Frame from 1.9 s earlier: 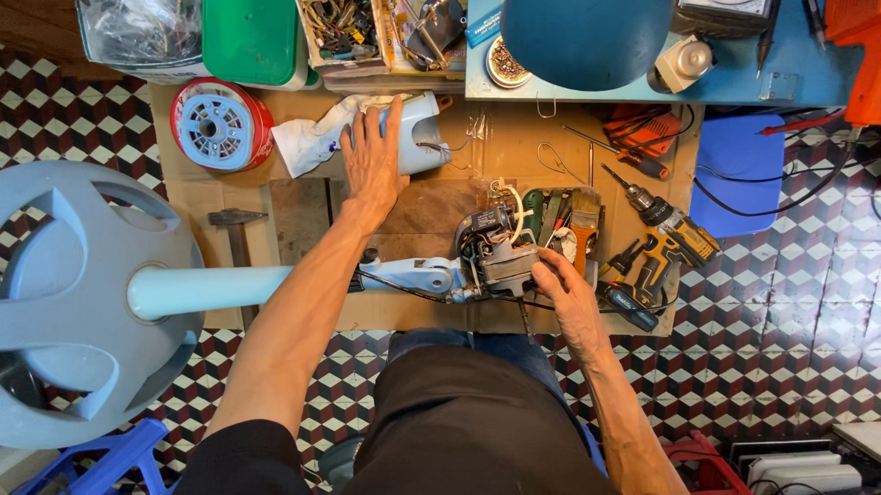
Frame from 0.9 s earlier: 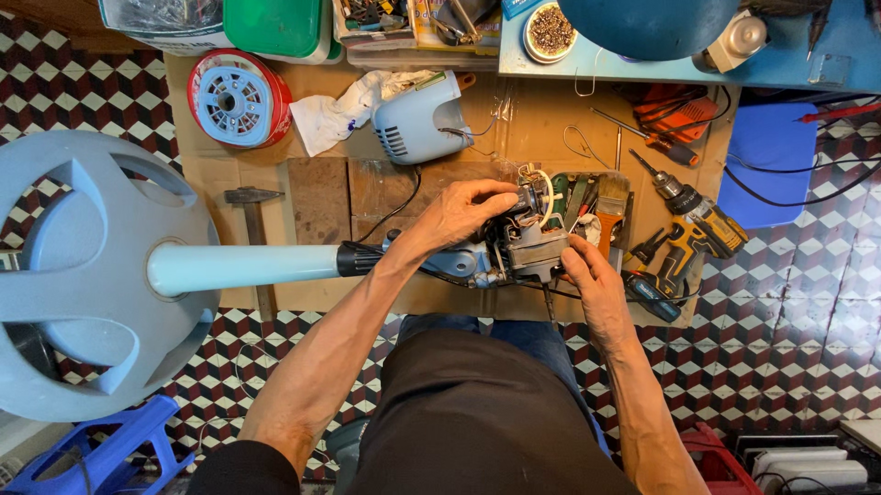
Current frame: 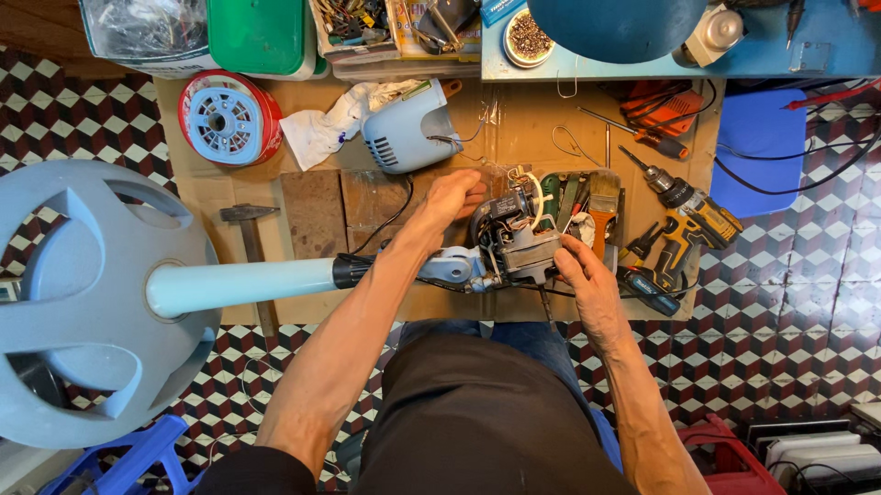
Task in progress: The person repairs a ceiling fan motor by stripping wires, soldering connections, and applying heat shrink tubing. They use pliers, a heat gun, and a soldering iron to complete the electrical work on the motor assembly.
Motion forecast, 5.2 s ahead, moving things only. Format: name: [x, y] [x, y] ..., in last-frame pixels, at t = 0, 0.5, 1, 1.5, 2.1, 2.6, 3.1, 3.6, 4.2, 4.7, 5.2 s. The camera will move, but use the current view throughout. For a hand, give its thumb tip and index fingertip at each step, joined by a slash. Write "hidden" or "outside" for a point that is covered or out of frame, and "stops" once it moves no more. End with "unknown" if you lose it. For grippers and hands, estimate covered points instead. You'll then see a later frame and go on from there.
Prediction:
light blue pedestal fan with exposed motor: [297, 278] [299, 278] [300, 276] [301, 274] [301, 280] [303, 277] [284, 279] [263, 297] [222, 280] [255, 265] [254, 273]
left hand: [475, 173]/[482, 175] [473, 157]/[479, 143] [468, 151]/[477, 151] [479, 159]/[486, 160] [503, 209]/[501, 206] [445, 238]/[446, 224] [296, 276]/[308, 269] [290, 263]/[302, 256] [234, 242]/[252, 232] [279, 230]/[291, 225] [271, 236]/[288, 235]
right hand: [562, 253]/[559, 239] [564, 251]/[561, 238] [565, 250]/[561, 237] [567, 245]/[563, 232] [564, 245]/[556, 230] [550, 242]/[561, 222] [539, 245]/[553, 228] [544, 248]/[550, 178] [528, 239]/[522, 162] [522, 253]/[527, 206] [533, 260]/[525, 200]

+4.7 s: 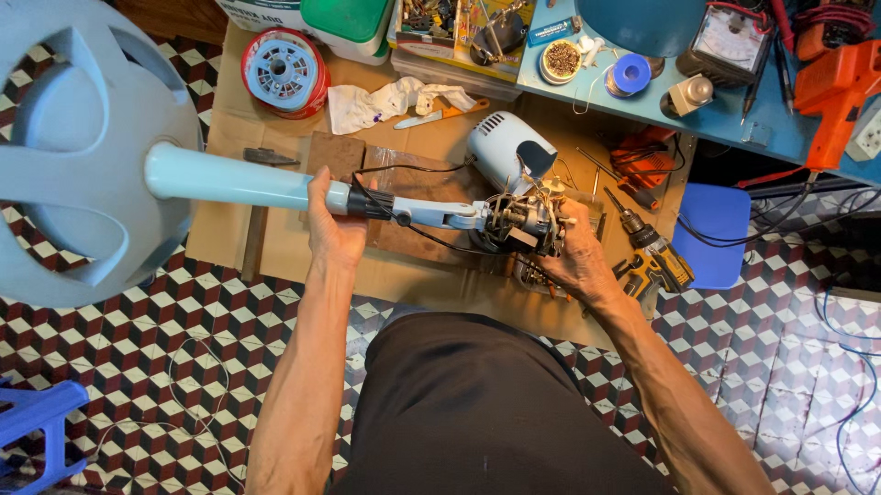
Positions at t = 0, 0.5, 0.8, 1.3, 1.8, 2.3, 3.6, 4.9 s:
light blue pedestal fan with exposed motor: [297, 190] [294, 196] [281, 191] [279, 180] [310, 183] [310, 184] [333, 178] [427, 164]
black power cord: [452, 247] [452, 247] [452, 247] [452, 247] [452, 247] [452, 247] [591, 284] [560, 300]
left hand: [327, 170]/[332, 176] [315, 175]/[325, 185] [305, 172]/[315, 181] [311, 165]/[322, 172] [351, 172]/[351, 182] [351, 175]/[355, 183] [506, 228]/[505, 185] [551, 254]/[528, 191]
right hand: [528, 249]/[543, 206] [535, 258]/[545, 198] [528, 258]/[540, 202] [515, 263]/[525, 211] [520, 260]/[539, 212] [541, 253]/[552, 211] [642, 295]/[646, 291] [632, 326]/[623, 330]

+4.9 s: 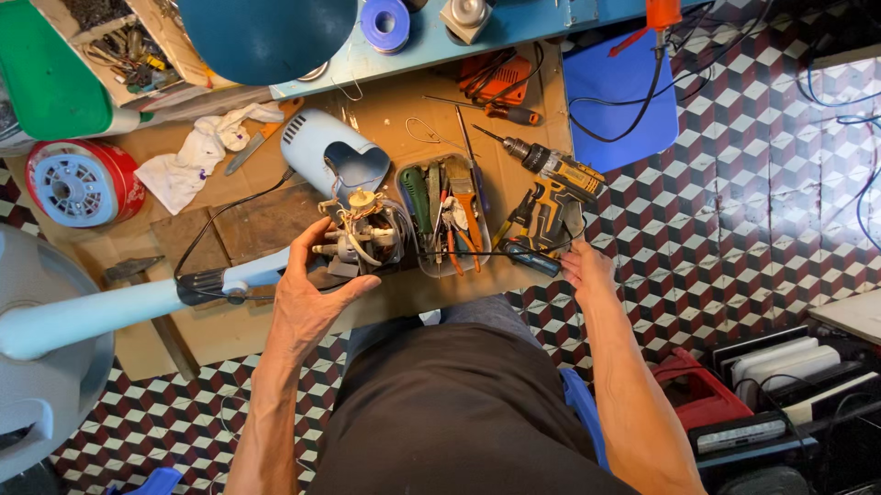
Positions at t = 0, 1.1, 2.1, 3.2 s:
light blue pedestal fan with exposed motor: [146, 301] [95, 338] [72, 332] [101, 339]
black power cord: [489, 253] [421, 282] stops
left hand: [375, 284]/[326, 221] [367, 298]/[308, 228] [97, 304]/[124, 285] [116, 297]/[165, 293]
right hand: [577, 241]/[573, 246] [433, 256]/[434, 231] [343, 289]/[354, 205] [350, 218]/[383, 215]

